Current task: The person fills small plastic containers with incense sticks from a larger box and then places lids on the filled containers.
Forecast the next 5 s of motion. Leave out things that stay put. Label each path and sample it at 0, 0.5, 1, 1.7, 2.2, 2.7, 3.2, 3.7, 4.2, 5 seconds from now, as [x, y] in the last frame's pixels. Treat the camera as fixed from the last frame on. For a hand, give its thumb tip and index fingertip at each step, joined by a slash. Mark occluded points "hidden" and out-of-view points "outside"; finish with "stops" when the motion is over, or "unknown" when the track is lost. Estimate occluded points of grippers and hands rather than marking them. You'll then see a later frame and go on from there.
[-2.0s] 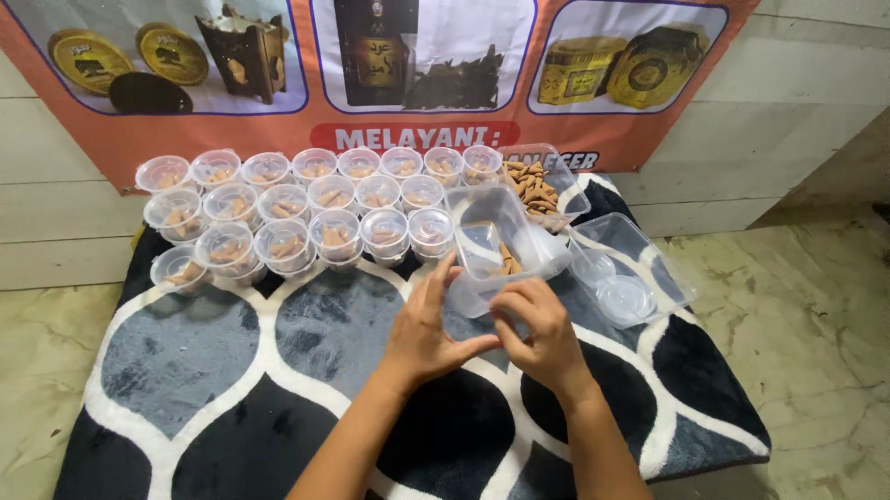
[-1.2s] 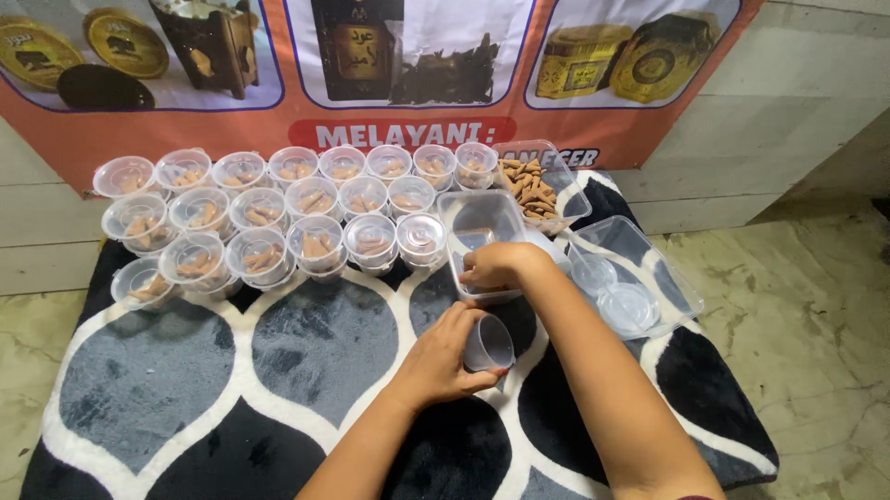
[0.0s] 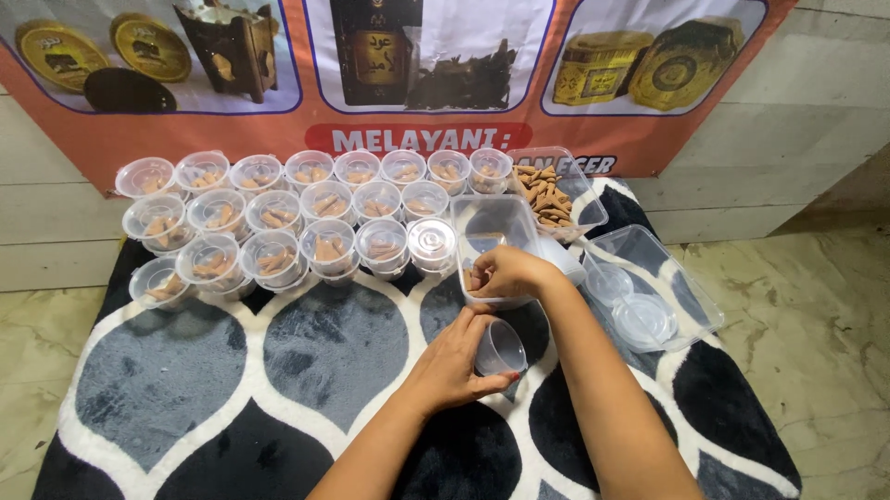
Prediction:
small clear plastic cup: [498, 350] [465, 322] [443, 303] [448, 309] [450, 308] [448, 311] [439, 301] stops
bunch of brown incense cones: [477, 279] [477, 278] [461, 273] [445, 317] [450, 310] [451, 315] [441, 308] stops
brown incense cone: hidden hidden hidden hidden hidden hidden hidden hidden [483, 261] [429, 298]
left hand: [515, 379]/[500, 325] [485, 346]/[458, 293] [473, 318]/[431, 275] [476, 324]/[443, 284] [478, 317]/[441, 281] [479, 324]/[446, 280] [465, 320]/[427, 278] stops
right hand: [473, 300]/[475, 289] [474, 288]/[480, 275] [469, 281]/[465, 271] [455, 320]/[462, 322] [479, 307]/[464, 311] [459, 302]/[456, 308] [470, 272]/[468, 286] [484, 285]/[479, 294] [497, 263]/[496, 261] [444, 293]/[446, 295]

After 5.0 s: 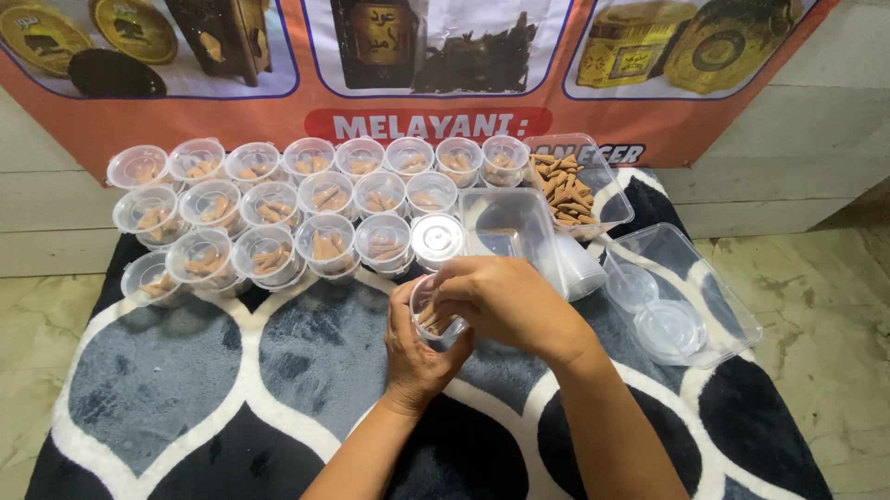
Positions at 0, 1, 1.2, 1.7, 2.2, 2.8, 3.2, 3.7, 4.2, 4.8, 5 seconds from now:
small clear plastic cup: [437, 311] [443, 308] [443, 307] [444, 310] [443, 310] [446, 309] [453, 320] stops
brown incense cone: hidden hidden hidden hidden hidden hidden hidden hidden [504, 267] [448, 310] [444, 312]
left hand: [470, 326]/[424, 281] [472, 325]/[427, 284] [474, 323]/[428, 282] [474, 321]/[429, 281] [472, 320]/[428, 282] [478, 324]/[432, 282] [487, 339]/[438, 289] stops
right hand: [447, 304]/[448, 306] [483, 284]/[479, 284] [481, 285]/[482, 283] [472, 307]/[463, 304] [464, 293]/[456, 302] [520, 266]/[517, 272] [511, 259]/[510, 264] [517, 261]/[503, 258] [518, 266]/[514, 273] [472, 307]/[464, 304] [510, 274]/[498, 282]

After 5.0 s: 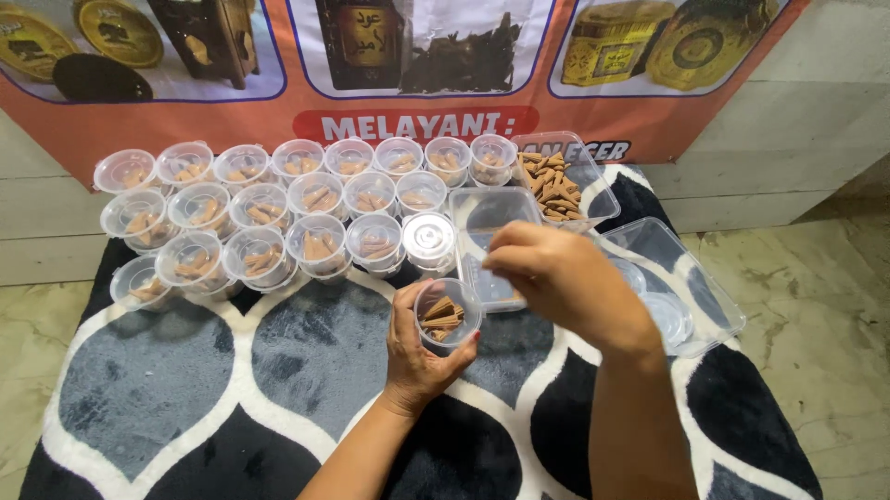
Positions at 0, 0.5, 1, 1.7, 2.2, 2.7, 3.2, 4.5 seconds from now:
small clear plastic cup: [446, 314] [447, 314] [445, 313] [434, 309] [421, 304] [426, 298] [412, 310] [413, 332]
round clear plastic lid: hidden hidden [630, 261] [445, 297] [427, 292] [429, 289] [410, 302] [411, 325]
bunch of brown incense cones: [441, 322] [442, 319] [439, 318] [431, 308] [416, 302] [422, 299] hidden hidden
left hand: [477, 333]/[429, 285] [481, 331]/[432, 281] [479, 331]/[428, 282] [466, 325]/[415, 283] [448, 308]/[398, 279] [429, 326]/[401, 287] [408, 303]/[394, 283] [409, 308]/[399, 305]
right hand: [502, 268]/[490, 277] [629, 293]/[630, 262] [650, 248]/[645, 248] [469, 290]/[461, 274] [455, 293]/[454, 270] [457, 296]/[459, 271] [429, 315]/[429, 280] [431, 322]/[420, 303]

